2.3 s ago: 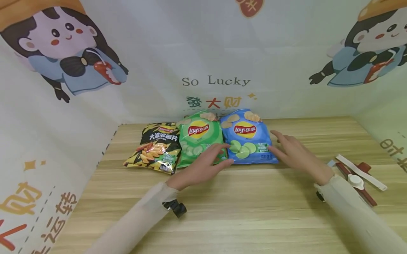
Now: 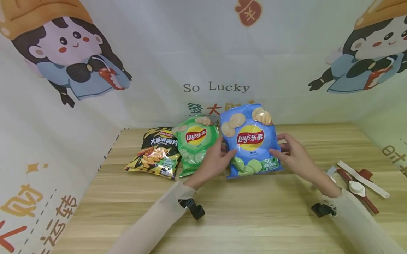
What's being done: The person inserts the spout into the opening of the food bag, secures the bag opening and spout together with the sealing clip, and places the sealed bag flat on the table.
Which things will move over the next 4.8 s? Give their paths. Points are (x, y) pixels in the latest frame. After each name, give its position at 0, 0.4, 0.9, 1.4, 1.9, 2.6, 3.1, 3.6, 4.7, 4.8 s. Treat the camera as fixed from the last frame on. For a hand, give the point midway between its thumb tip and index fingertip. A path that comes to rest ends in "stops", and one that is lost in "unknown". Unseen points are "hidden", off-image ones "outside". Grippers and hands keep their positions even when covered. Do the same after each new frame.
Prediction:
blue Lay's chip bag: (251, 141) (243, 148) (235, 169) (233, 180) (233, 178) (233, 177) (239, 178) stops
white capped spout: hidden hidden (326, 178) (326, 178) (326, 178) (326, 178) (326, 178) (325, 176) (301, 163) (297, 161)
gray-blue sealing clip: (331, 171) (331, 171) (331, 171) (331, 171) (331, 171) (331, 171) (331, 171) (328, 178) (310, 153) (310, 150)
left hand: (225, 142) (217, 150) (210, 171) (208, 179) (208, 179) (204, 166) (214, 163) (233, 165) (267, 175) (268, 173)
right hand: (261, 144) (254, 153) (247, 171) (245, 180) (245, 178) (285, 171) (308, 163) (312, 170) (287, 163) (284, 161)

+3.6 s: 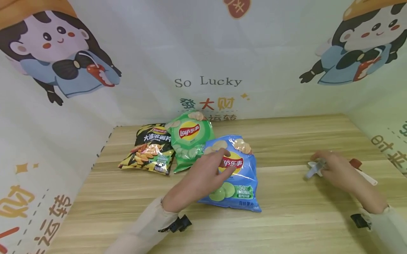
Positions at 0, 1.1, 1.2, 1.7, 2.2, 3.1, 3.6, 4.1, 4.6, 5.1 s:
white capped spout: (315, 168) (292, 156) (288, 154) (269, 149) (254, 168) (247, 159) (249, 158) (253, 164) (248, 154) (248, 152)
gray-blue sealing clip: (314, 170) (293, 147) (291, 145) (268, 141) (249, 163) (236, 155) (233, 151) (236, 159) (233, 154) (237, 151)
left hand: (226, 160) (260, 168) (260, 167) (252, 161) (235, 161) (231, 155) (225, 149) (227, 155) (221, 150) (221, 150)
right hand: (304, 162) (279, 156) (276, 154) (259, 148) (250, 143) (235, 158) (238, 152) stops

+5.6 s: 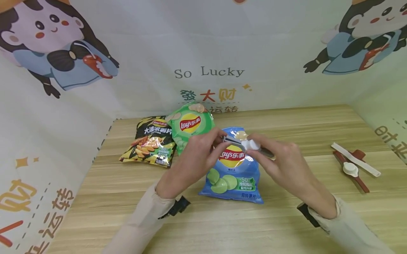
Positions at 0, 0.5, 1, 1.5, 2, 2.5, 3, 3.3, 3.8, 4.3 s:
white capped spout: (251, 145) (250, 145) (249, 144) (243, 152) (241, 151) (239, 156) (240, 156) (239, 155) (244, 150) (250, 142)
gray-blue sealing clip: (244, 146) (242, 146) (243, 145) (235, 156) (232, 158) (230, 162) (218, 170) (199, 173) (184, 181) (181, 186)
left hand: (223, 141) (221, 137) (221, 138) (218, 139) (218, 147) (215, 150) (195, 160) (176, 163) (165, 166) (164, 171)
right hand: (241, 146) (239, 146) (238, 145) (232, 150) (232, 149) (230, 155) (233, 154) (232, 153) (234, 148) (241, 140)

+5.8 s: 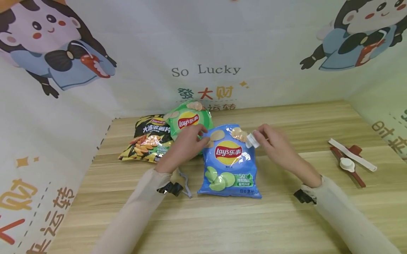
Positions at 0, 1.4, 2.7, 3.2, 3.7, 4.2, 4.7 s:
blue Lay's chip bag: (230, 161) (227, 157) (214, 162) (216, 163) (218, 167) (216, 170) (214, 172)
white capped spout: (253, 140) (255, 135) (254, 132) (247, 140) (241, 141) (238, 150) (239, 152)
left hand: (204, 135) (197, 125) (203, 139) (203, 138) (221, 141) (222, 149) (223, 150)
right hand: (246, 134) (247, 128) (247, 125) (239, 135) (235, 139) (230, 148) (229, 152)

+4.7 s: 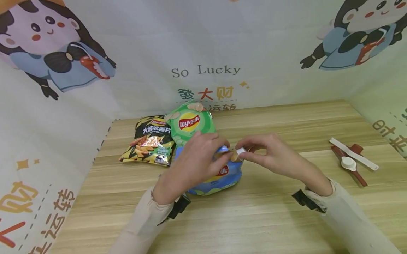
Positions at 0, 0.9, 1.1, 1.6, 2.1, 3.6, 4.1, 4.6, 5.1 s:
blue Lay's chip bag: (216, 173) (214, 174) (214, 174) (213, 175) (214, 176) (208, 171) (209, 171) (209, 167) (177, 159)
white capped spout: (240, 152) (238, 151) (238, 150) (238, 152) (238, 152) (233, 144) (233, 145) (231, 139) (193, 126)
left hand: (224, 151) (227, 154) (228, 154) (226, 153) (227, 151) (224, 145) (225, 146) (222, 140) (186, 130)
right hand: (230, 152) (231, 150) (231, 150) (230, 152) (230, 151) (216, 177) (229, 152) (228, 148) (214, 175)

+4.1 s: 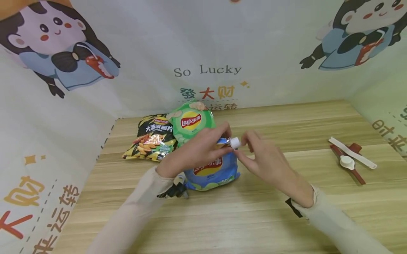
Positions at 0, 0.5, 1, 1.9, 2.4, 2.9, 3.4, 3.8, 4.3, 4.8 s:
blue Lay's chip bag: (210, 168) (209, 164) (179, 156) (149, 147) (153, 149) (171, 159) (185, 165) (194, 168) (196, 169) (200, 170)
white capped spout: (233, 143) (231, 137) (194, 124) (165, 114) (170, 117) (186, 128) (202, 137) (213, 142) (216, 143) (222, 144)
gray-blue sealing clip: (184, 193) (184, 193) (184, 193) (184, 193) (206, 190) (229, 188) (249, 166) (250, 148) (242, 142) (214, 158)
left hand: (225, 144) (222, 138) (188, 128) (160, 118) (165, 120) (180, 130) (196, 138) (206, 143) stops
right hand: (230, 150) (229, 146) (214, 173) (187, 193) (208, 189) (219, 183) (240, 167) (238, 153) (235, 150) (220, 160)

